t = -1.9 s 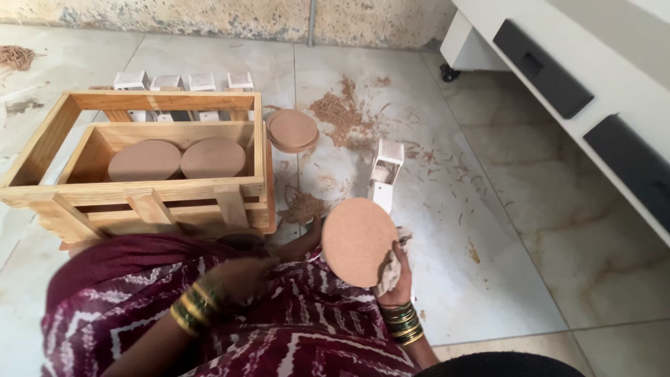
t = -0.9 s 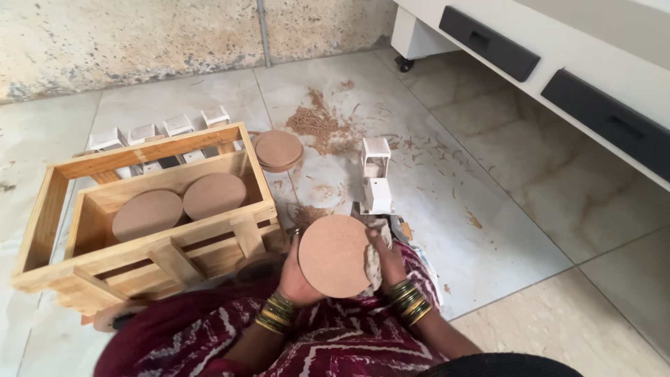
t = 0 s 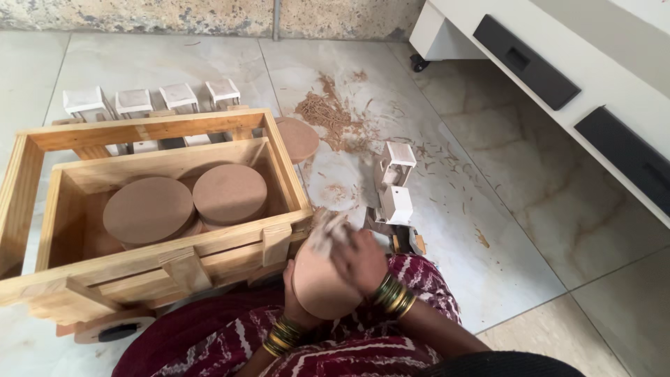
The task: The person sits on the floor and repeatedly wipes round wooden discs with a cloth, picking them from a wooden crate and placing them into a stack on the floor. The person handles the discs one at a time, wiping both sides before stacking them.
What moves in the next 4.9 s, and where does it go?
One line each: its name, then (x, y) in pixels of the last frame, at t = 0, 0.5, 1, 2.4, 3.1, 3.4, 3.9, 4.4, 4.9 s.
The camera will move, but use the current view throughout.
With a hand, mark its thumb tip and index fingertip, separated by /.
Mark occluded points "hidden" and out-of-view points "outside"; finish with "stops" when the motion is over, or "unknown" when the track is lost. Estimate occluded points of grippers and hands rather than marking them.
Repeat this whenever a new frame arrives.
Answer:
round brown wooden disc: (328, 276) (331, 271) (326, 274) (318, 273) (322, 277) (326, 283) (162, 174) (138, 203) (150, 206)
dirty beige cloth: (330, 232) (392, 254) (344, 254) (372, 284) (372, 244) (385, 240) (360, 251) (354, 244) (347, 248)
left hand: (288, 262)/(329, 252) (290, 256)/(334, 243) (287, 263)/(329, 253) (286, 259)/(323, 248) (283, 266)/(327, 257) (269, 258)/(319, 247) (136, 166)/(117, 146) (116, 181)/(110, 182) (127, 178)/(123, 189)
right hand: (332, 251)/(330, 232) (417, 228)/(400, 217) (347, 264)/(344, 240) (372, 291)/(372, 280) (368, 242)/(366, 242) (398, 220)/(381, 219) (361, 222)/(352, 222) (358, 225)/(349, 230) (351, 228)/(340, 235)

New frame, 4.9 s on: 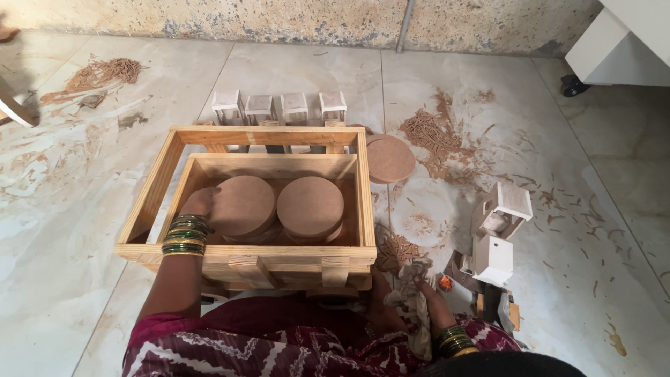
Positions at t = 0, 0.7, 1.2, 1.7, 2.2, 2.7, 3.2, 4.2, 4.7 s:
round brown wooden disc: (388, 157) (388, 157) (389, 152) (386, 151) (435, 216) (404, 304) (412, 312) (381, 317) (403, 333)
dirty beige cloth: (411, 298) (412, 301) (382, 161) (378, 150) (448, 220) (447, 345) (341, 345) outside outside
left hand: (222, 182)/(220, 188) (369, 338)/(391, 329) (385, 314)/(401, 314) unknown
right hand: (420, 279)/(408, 280) (419, 281)/(410, 280) (383, 176)/(391, 155) (386, 157)/(383, 143) (442, 212)/(454, 201) (447, 306)/(449, 297) (354, 359)/(358, 325) outside outside/(382, 369)

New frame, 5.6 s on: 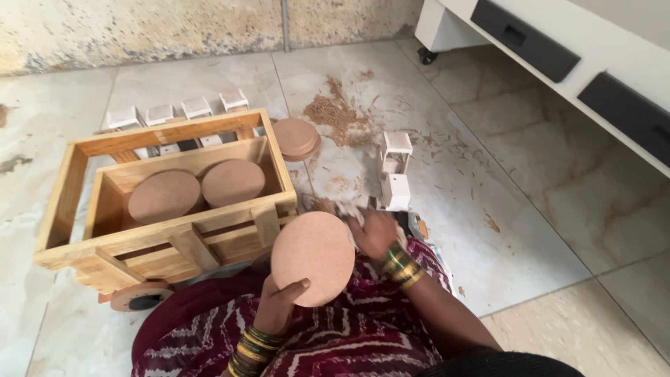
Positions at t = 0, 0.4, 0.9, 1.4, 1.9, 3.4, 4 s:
round brown wooden disc: (313, 259) (313, 254) (280, 223) (221, 179) (232, 183) stops
dirty beige cloth: (348, 214) (360, 232) (366, 239) (362, 229) (355, 231) (350, 229) (348, 226)
left hand: (303, 281)/(304, 260) (278, 259)/(299, 252) (225, 225)/(246, 214) (212, 159)/(213, 162) (211, 162)/(209, 171) (279, 188)/(264, 180) (289, 216)/(296, 196)
right hand: (348, 214)/(355, 208) (352, 240)/(342, 221) (374, 208)/(359, 204) (371, 202)/(357, 200) (362, 205)/(348, 207) (355, 211)/(344, 215) (351, 212)/(338, 217)

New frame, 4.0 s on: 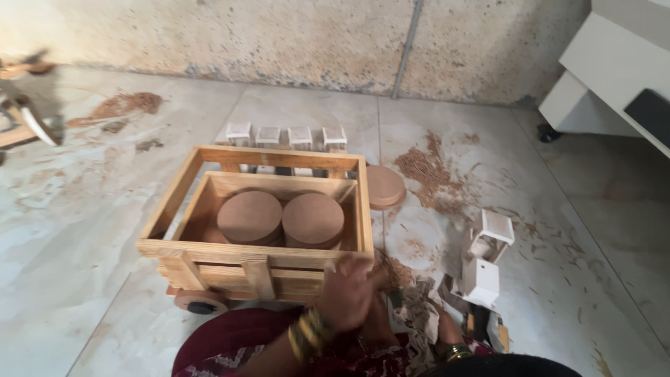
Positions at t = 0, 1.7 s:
dirty beige cloth: (421, 312) (377, 182)
right hand: (429, 297)/(411, 295) (372, 198)/(372, 175)

